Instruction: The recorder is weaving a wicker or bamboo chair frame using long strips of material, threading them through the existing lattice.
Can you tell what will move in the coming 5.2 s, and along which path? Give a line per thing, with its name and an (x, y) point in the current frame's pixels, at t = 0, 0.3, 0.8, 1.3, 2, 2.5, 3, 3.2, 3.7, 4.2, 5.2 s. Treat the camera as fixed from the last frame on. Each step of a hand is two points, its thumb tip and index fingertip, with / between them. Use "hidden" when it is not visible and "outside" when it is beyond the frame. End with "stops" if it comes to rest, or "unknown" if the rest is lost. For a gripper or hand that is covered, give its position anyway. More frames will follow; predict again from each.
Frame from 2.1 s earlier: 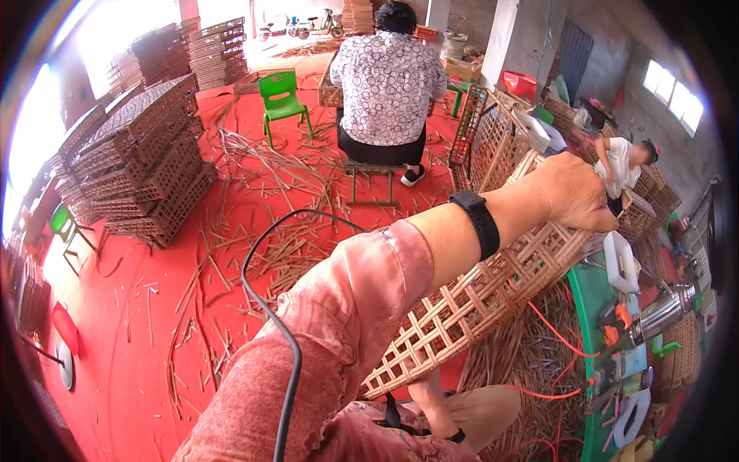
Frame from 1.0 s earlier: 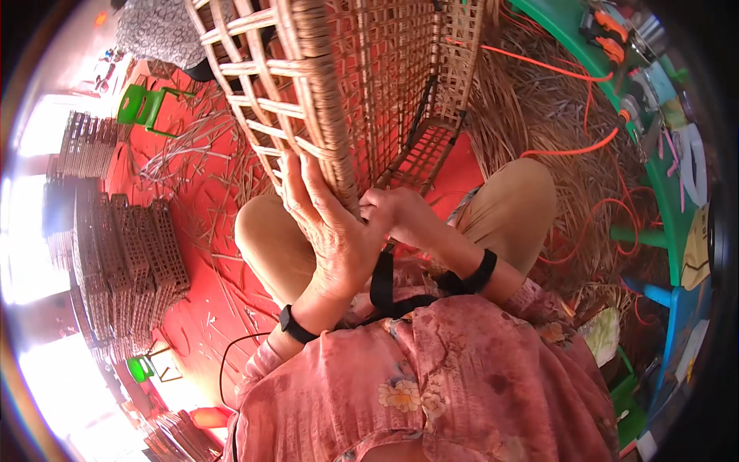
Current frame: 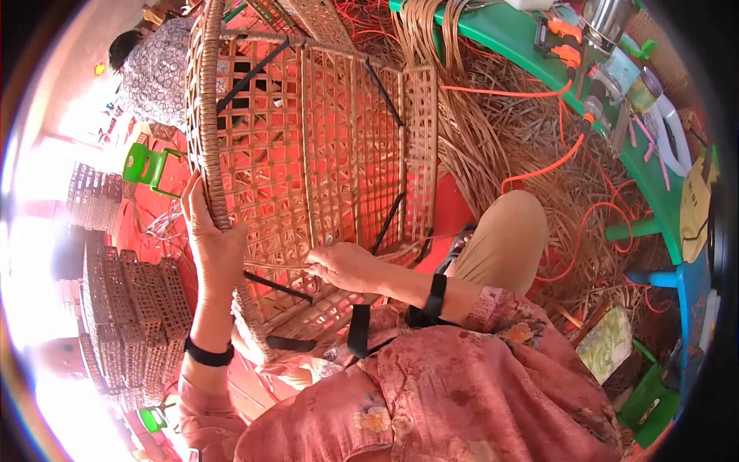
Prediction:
woven wicker lattice frame: (312, 179) (319, 200) (367, 174) (362, 167) (395, 184) (395, 179) (401, 172) (404, 169) (415, 183) (404, 173) (444, 185)
long wicker weaving strip: (277, 264) (284, 257) (337, 169) (343, 154) (366, 173) (362, 170) (363, 161) (357, 161) (366, 158) (350, 178) (391, 171)
left hand: (236, 225)/(203, 173) (245, 210)/(233, 153) (314, 104)/(327, 71) (312, 106)/(293, 86) (412, 265)/(406, 253) (417, 273)/(416, 260) (429, 246)/(424, 244) (434, 226)/(423, 230) (460, 226)/(453, 227) (393, 225)/(387, 234) (463, 226)/(461, 229)
right hand: (312, 268)/(316, 266) (327, 263)/(331, 259) (380, 210)/(378, 220) (377, 184)/(378, 192) (407, 204)/(408, 211) (412, 199)/(413, 208) (418, 179)/(423, 187) (418, 168)/(424, 176) (441, 151)/(442, 155) (398, 180)/(402, 184) (463, 124)/(470, 131)

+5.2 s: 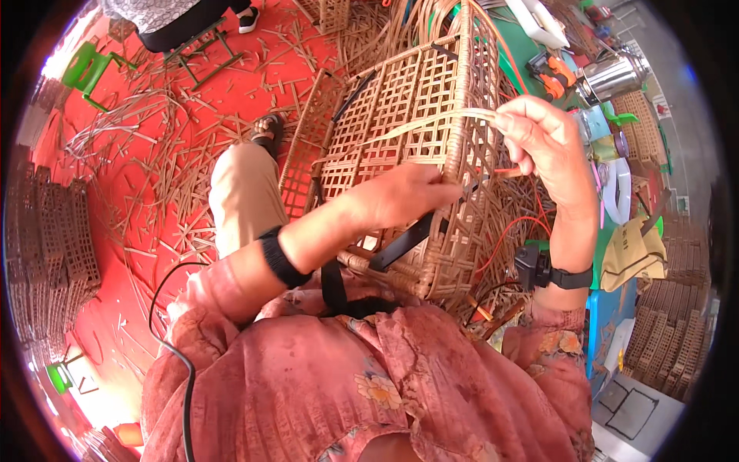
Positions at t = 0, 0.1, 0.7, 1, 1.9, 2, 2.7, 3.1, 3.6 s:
woven wicker lattice frame: (404, 156) (401, 175) stops
long wicker weaving strip: (410, 125) (428, 115) (586, 60) (505, 120) (357, 76) (353, 78) (451, 115) (483, 127) (458, 169)
left hand: (451, 196)/(441, 198) (429, 166)/(421, 172) outside (111, 54)/(116, 51) (143, 55)/(142, 49) (162, 32)/(161, 21) (368, 80)/(369, 75) (459, 122)/(460, 120) (419, 154)/(419, 149)
right hand: (502, 115)/(496, 122) (487, 111)/(487, 125) (634, 157)/(630, 135) (627, 208)/(616, 202) (506, 157)/(499, 159) (498, 154)/(492, 156) (518, 172)/(511, 175) (511, 139)/(497, 139) (470, 175)/(459, 170)

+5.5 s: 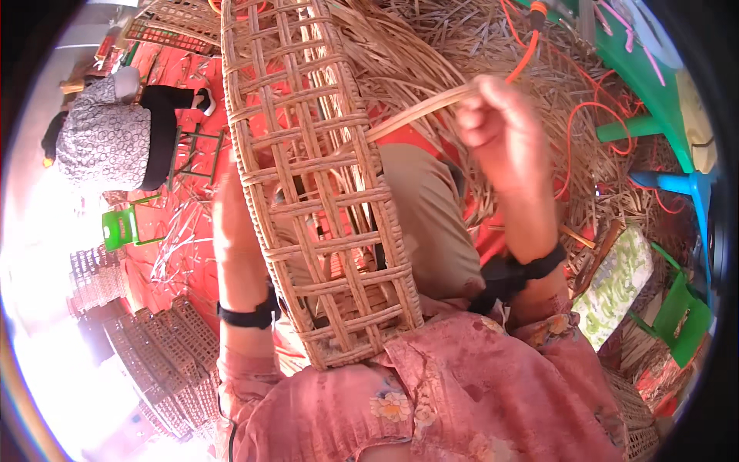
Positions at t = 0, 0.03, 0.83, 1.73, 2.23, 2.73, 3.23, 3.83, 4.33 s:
woven wicker lattice frame: (318, 185) (317, 186) (281, 192) (278, 189) (279, 197) (288, 196) (286, 204) (290, 193) (291, 193)
long wicker weaving strip: (418, 110) (427, 105) (313, 76) (305, 144) (313, 140) (322, 140) (318, 147) (312, 155) (314, 155)
left hand: (237, 160)/(262, 147) (221, 160)/(245, 145) (285, 87)/(295, 90) (282, 135)/(281, 132) (314, 113)/(317, 112) (318, 111)/(327, 113) (320, 115)/(327, 115) (317, 130)/(311, 125) (324, 134)/(315, 127)
right hand: (484, 86)/(469, 93) (506, 82)/(491, 87) (341, 152)/(333, 143) (317, 159)/(303, 138) (317, 158)/(302, 137) (325, 149)/(312, 134) (322, 161)/(306, 140) stops

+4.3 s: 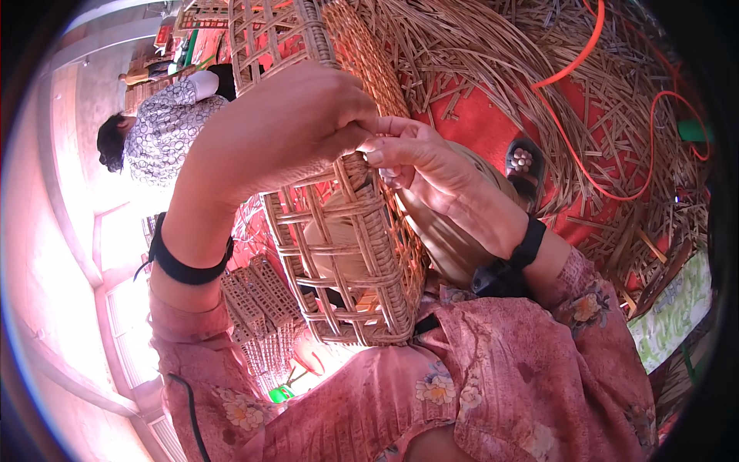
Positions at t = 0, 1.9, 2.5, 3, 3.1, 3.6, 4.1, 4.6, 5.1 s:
woven wicker lattice frame: (337, 191) (337, 190) (303, 215) (322, 208) (326, 211) (331, 201) (334, 215) (350, 194) (356, 179)
long wicker weaving strip: (365, 148) (369, 137) (306, 199) (321, 234) (321, 234) (355, 142) (394, 153) (366, 182) (392, 171)
left hand: (363, 135)/(356, 128) (426, 131)/(441, 112) (294, 224)/(296, 224) (276, 251)/(274, 251) (279, 193)/(281, 166) (300, 185)/(306, 177) (260, 253)/(257, 248) (413, 145)/(415, 140) (444, 118)/(437, 114)
right hand: (371, 155)/(360, 128) (449, 104)/(447, 94) (316, 247)/(295, 152) (371, 284)/(335, 204) (376, 280)/(331, 206) (381, 272)/(360, 205) (384, 275)/(351, 206) (404, 267)/(384, 190) (417, 274)/(400, 204)

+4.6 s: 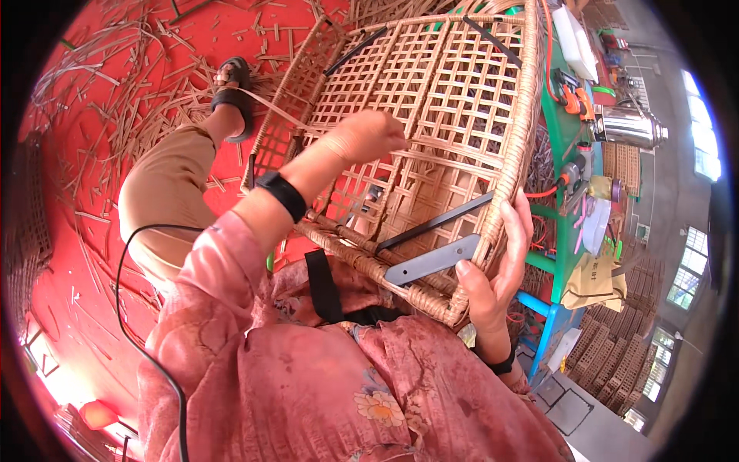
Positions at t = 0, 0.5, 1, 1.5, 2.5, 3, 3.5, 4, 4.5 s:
woven wicker lattice frame: (416, 156) (443, 155) (435, 158) (448, 164) (448, 160) (453, 158) (448, 120) (446, 106) (419, 95)
long wicker weaving strip: (318, 129) (353, 142) (382, 137) (388, 125) (512, 178) (513, 178) (507, 154) (495, 144) (480, 134)
left hand: (401, 143)/(394, 138) (432, 148)/(429, 141) (472, 168)/(479, 160) (480, 174)/(483, 157) (470, 129)/(473, 133) (476, 142)/(471, 143) unknown
right hand: (466, 263)/(509, 205) (457, 271)/(495, 216) (529, 234)/(530, 209) (496, 192)/(490, 177) (492, 185)/(500, 177) (489, 184)/(496, 176) (481, 162)/(497, 157) (470, 155)/(491, 151) (471, 143)/(471, 130)

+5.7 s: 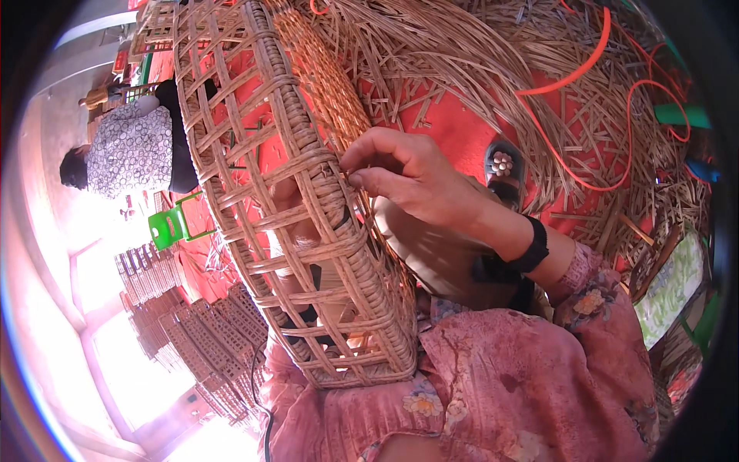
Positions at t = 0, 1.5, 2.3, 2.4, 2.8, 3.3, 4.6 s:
woven wicker lattice frame: (294, 202) (277, 204) (281, 197) (280, 198) (279, 199) (280, 199) (278, 207)
long wicker weaving strip: (343, 176) (323, 170) (330, 158) (330, 158) (330, 161) (330, 163) (324, 159)
right hand: (359, 178)/(348, 165) (349, 180)/(333, 168) (347, 177)/(336, 157) (346, 180)/(337, 158) (344, 182)/(340, 159) (356, 181)/(339, 161) (349, 166)/(337, 156)

